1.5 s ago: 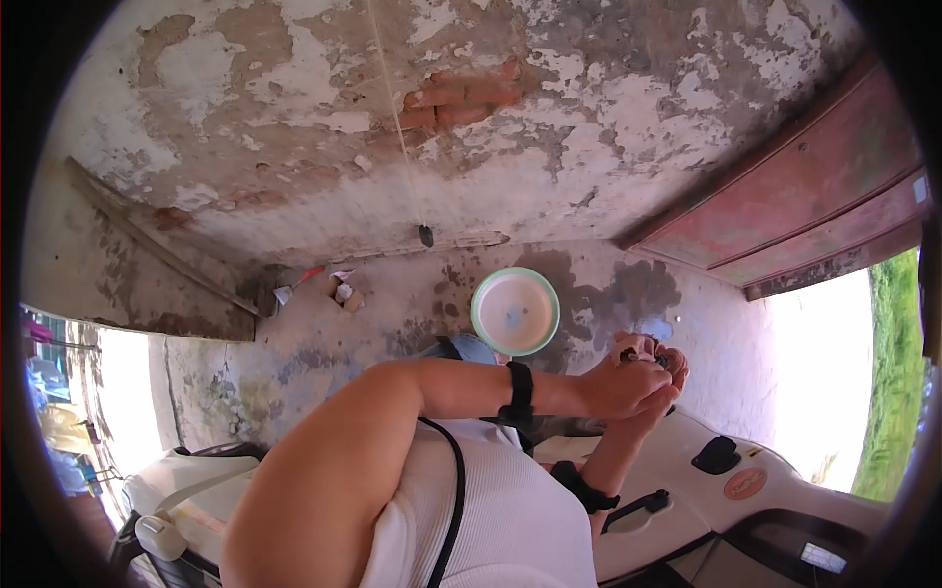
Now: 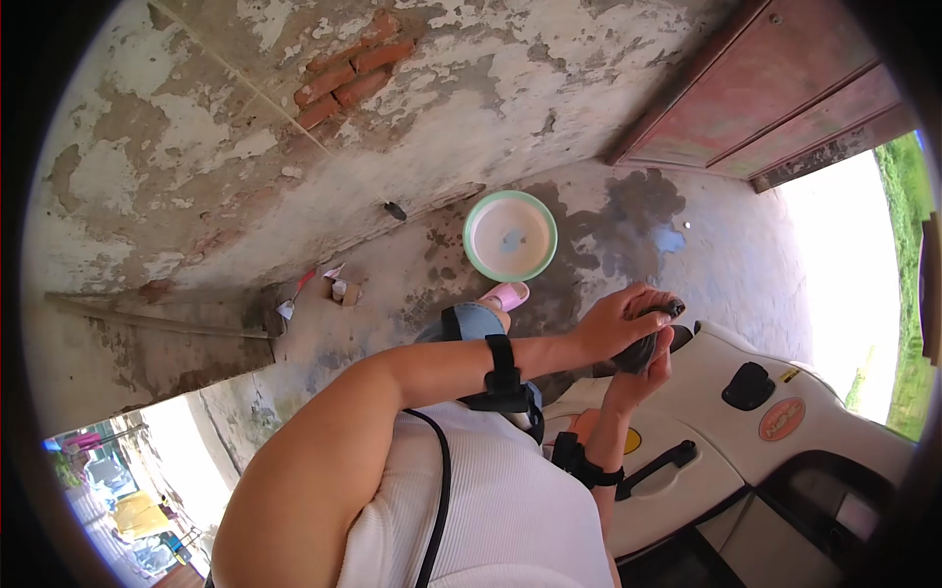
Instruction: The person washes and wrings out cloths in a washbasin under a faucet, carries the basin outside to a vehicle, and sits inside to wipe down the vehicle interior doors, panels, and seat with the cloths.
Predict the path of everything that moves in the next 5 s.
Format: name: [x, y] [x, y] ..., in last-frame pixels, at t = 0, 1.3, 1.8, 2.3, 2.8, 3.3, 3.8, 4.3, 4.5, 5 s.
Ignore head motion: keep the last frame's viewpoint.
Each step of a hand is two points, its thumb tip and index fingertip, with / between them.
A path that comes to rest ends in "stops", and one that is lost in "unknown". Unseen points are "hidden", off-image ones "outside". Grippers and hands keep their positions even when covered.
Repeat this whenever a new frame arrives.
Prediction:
dark gray cloth: [642, 344] [804, 286] [814, 278] [822, 317] [815, 334] [784, 378] [706, 437] [644, 516] [619, 535] [589, 583]
pink cloth: [652, 306] [808, 298] [809, 292] [815, 320] [807, 333] [779, 363] [687, 438] [626, 536] [601, 555] [591, 562]
white vehicle door with teal trim: [670, 503] [670, 503] [670, 503] [640, 533] [628, 520] [505, 484] [449, 579] stops
left hand: [662, 318]/[667, 294] [811, 292]/[820, 281] [820, 290]/[812, 292] [823, 339]/[808, 338] [814, 354]/[798, 357] [782, 396]/[759, 395] [695, 462]/[672, 459] [644, 543]/[634, 529] [644, 567]/[632, 558] outside
right hand: [665, 335]/[649, 319] [822, 334]/[809, 285] [766, 415]/[751, 419] [686, 448]/[676, 477] [685, 438]/[679, 468] [568, 319]/[549, 339] [617, 401]/[581, 432] [601, 519]/[584, 520] [590, 539]/[573, 544] [585, 569]/[576, 563]

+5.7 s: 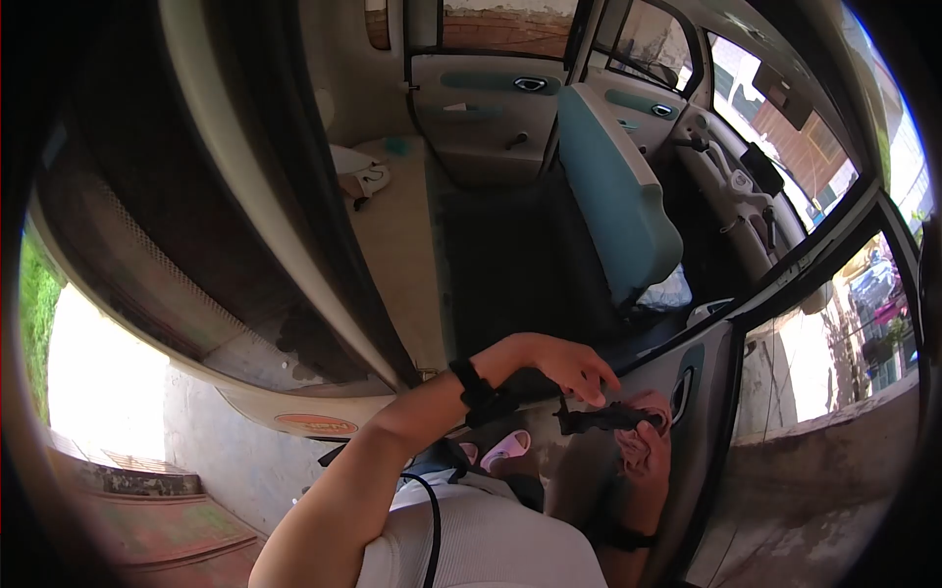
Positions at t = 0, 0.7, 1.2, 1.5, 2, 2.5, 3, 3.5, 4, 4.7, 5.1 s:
dark gray cloth: [603, 419] [633, 425] [656, 391] [653, 328] [608, 262] [523, 188] [536, 174] [505, 170] [459, 150] [451, 120] [445, 121]
pink cloth: [646, 429] [669, 428] [681, 389] [670, 317] [622, 258] [555, 181] [560, 169] [524, 171] [478, 147] [469, 116] [461, 117]
left hand: [602, 390]/[614, 378] [517, 227]/[526, 227] [471, 207]/[475, 205] [391, 121]/[383, 117] outside [410, 157]/[405, 157] [397, 184]/[401, 180] [404, 178]/[399, 179] [452, 105]/[455, 103] [456, 95]/[459, 91] [458, 107]/[463, 110]
right hand: [644, 421]/[642, 407] [675, 427]/[660, 416] [686, 384]/[673, 383] [682, 317]/[659, 323] [629, 249]/[613, 263] [547, 175]/[547, 194] [556, 163]/[555, 178] [523, 163]/[515, 179] [484, 140]/[477, 154] [463, 114]/[463, 121] [454, 114]/[453, 120]

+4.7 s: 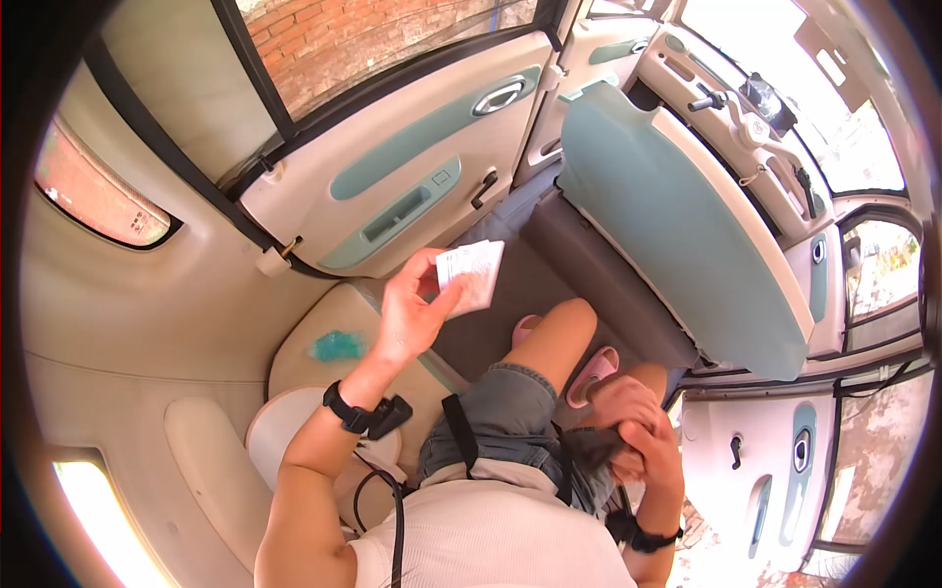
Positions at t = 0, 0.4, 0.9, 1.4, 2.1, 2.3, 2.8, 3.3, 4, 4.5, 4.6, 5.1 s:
dark gray cloth: [592, 445] [544, 419] [562, 438] [504, 385] [495, 338] [402, 315] [244, 204] [263, 208] [436, 80] [369, 118] [447, 84] [554, 44]
pink cloth: [624, 412] [568, 385] [578, 417] [530, 390] [519, 388] [478, 370] [589, 385] [592, 394] [586, 375] [623, 394] [620, 386] [670, 406]
small stack of white paper cards: [469, 276] [516, 345] [380, 373] [361, 383] stops
left hand: [462, 277]/[459, 259] [525, 343]/[520, 325] [385, 385]/[381, 359] [506, 402]/[502, 358] [492, 373]/[499, 359] [396, 323]/[415, 316] [265, 202]/[249, 181] [320, 228]/[311, 211] [435, 119]/[429, 74] [387, 160]/[377, 113] [449, 127]/[448, 85] [540, 71]/[551, 44]
right hand: [621, 428]/[609, 421] [560, 400]/[541, 386] [567, 417]/[559, 408] [539, 387]/[521, 370] [553, 360]/[523, 349] [537, 370]/[509, 363] [638, 364]/[603, 346] [645, 377]/[612, 355] [637, 362]/[609, 338] [665, 378]/[636, 357] [667, 376]/[637, 355] [701, 404]/[682, 391]

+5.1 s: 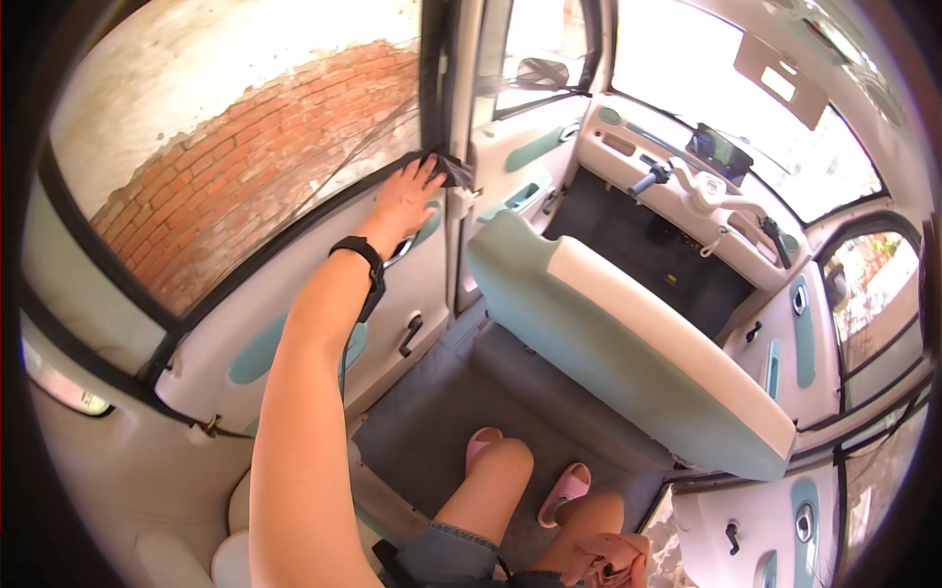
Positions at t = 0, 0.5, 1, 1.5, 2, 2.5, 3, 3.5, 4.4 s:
dark gray cloth: [445, 171] [240, 298] [321, 131] [165, 265] [125, 405] hidden hidden hidden [122, 434]
pink cloth: [609, 560] [581, 573] [574, 563] [552, 545] [537, 559] [507, 564] hidden hidden [542, 584]
left hand: [433, 208]/[440, 172] [277, 336]/[231, 294] [337, 174]/[309, 130] [208, 258]/[202, 250] [189, 439]/[166, 417] unknown
right hand: [646, 554]/[626, 541] [632, 561]/[606, 545] [625, 553]/[603, 534] [606, 529]/[577, 514] [581, 548]/[557, 532] [559, 568]/[534, 552] unknown

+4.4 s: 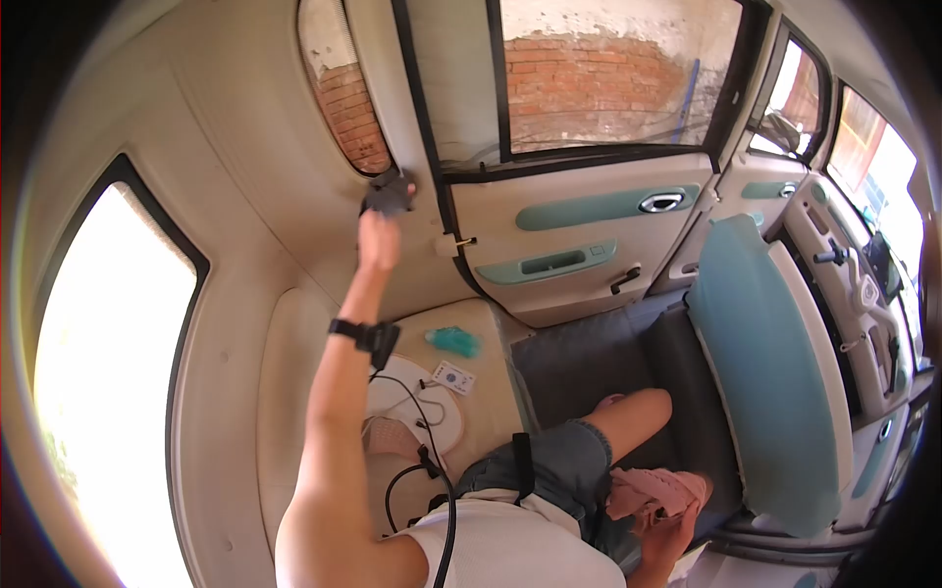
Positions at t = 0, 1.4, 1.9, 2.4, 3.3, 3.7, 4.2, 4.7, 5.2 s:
dark gray cloth: [387, 194] [508, 208] [448, 218] [494, 266] [579, 242] [504, 269] [571, 262] [620, 251] [573, 229]
pink cloth: [655, 492] [644, 478] [640, 483] [637, 489] [658, 484] [656, 477] [670, 510] [678, 500] [670, 477]
left hand: [388, 200]/[395, 192] [529, 238]/[529, 214] [471, 244]/[461, 207] [509, 294]/[506, 260] [576, 269]/[580, 233] [503, 301]/[508, 265] [559, 293]/[570, 253] [619, 271]/[625, 239] [567, 246]/[575, 219]
right hand: [698, 501]/[683, 480] [691, 486]/[677, 466] [677, 486]/[665, 468] [680, 493]/[666, 474] [696, 492]/[683, 478] [689, 484]/[673, 472] [701, 518]/[692, 501] [708, 512]/[700, 496] [706, 488]/[694, 475]

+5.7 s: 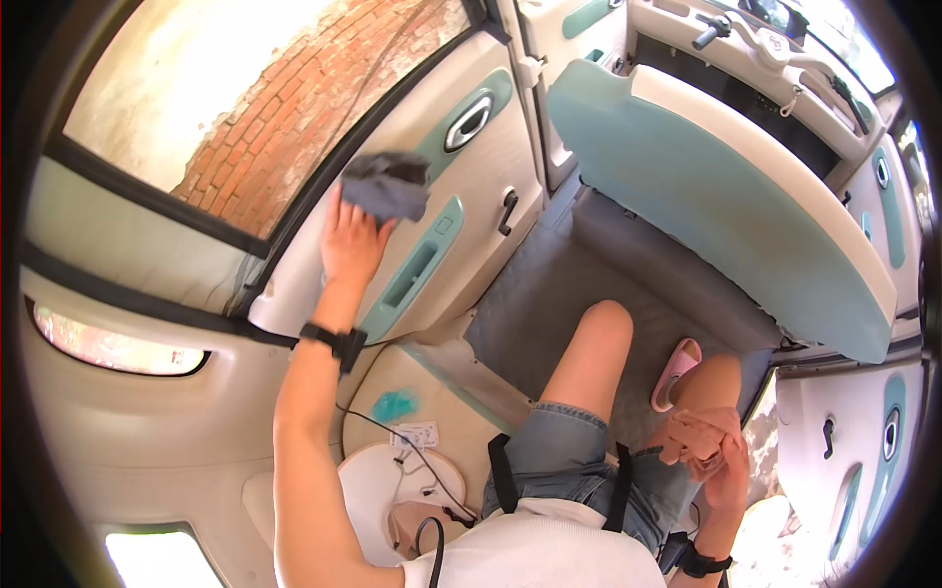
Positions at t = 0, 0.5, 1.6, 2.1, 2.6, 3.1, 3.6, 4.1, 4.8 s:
dark gray cloth: [384, 185] [335, 384] [415, 294] [430, 282] [430, 273] [431, 278] [430, 284] [422, 284] [442, 272]
pink cloth: [699, 440] [644, 463] [646, 292] [529, 203] [483, 130] [483, 100] [493, 83] [448, 203] [416, 222]
left hand: [391, 219]/[365, 203] [346, 388]/[330, 377] [412, 310]/[403, 312] [413, 303]/[412, 302] [425, 295]/[415, 299] [432, 300]/[417, 300] [436, 306]/[416, 306] [433, 306]/[417, 301] [440, 299]/[434, 277]
right hand: [733, 432]/[710, 412] [693, 447]/[664, 425] [680, 267]/[643, 272] [535, 186]/[520, 180] [467, 137]/[469, 132] [455, 107]/[488, 93] [485, 94]/[506, 79] [449, 197]/[456, 188] [402, 224]/[403, 217]

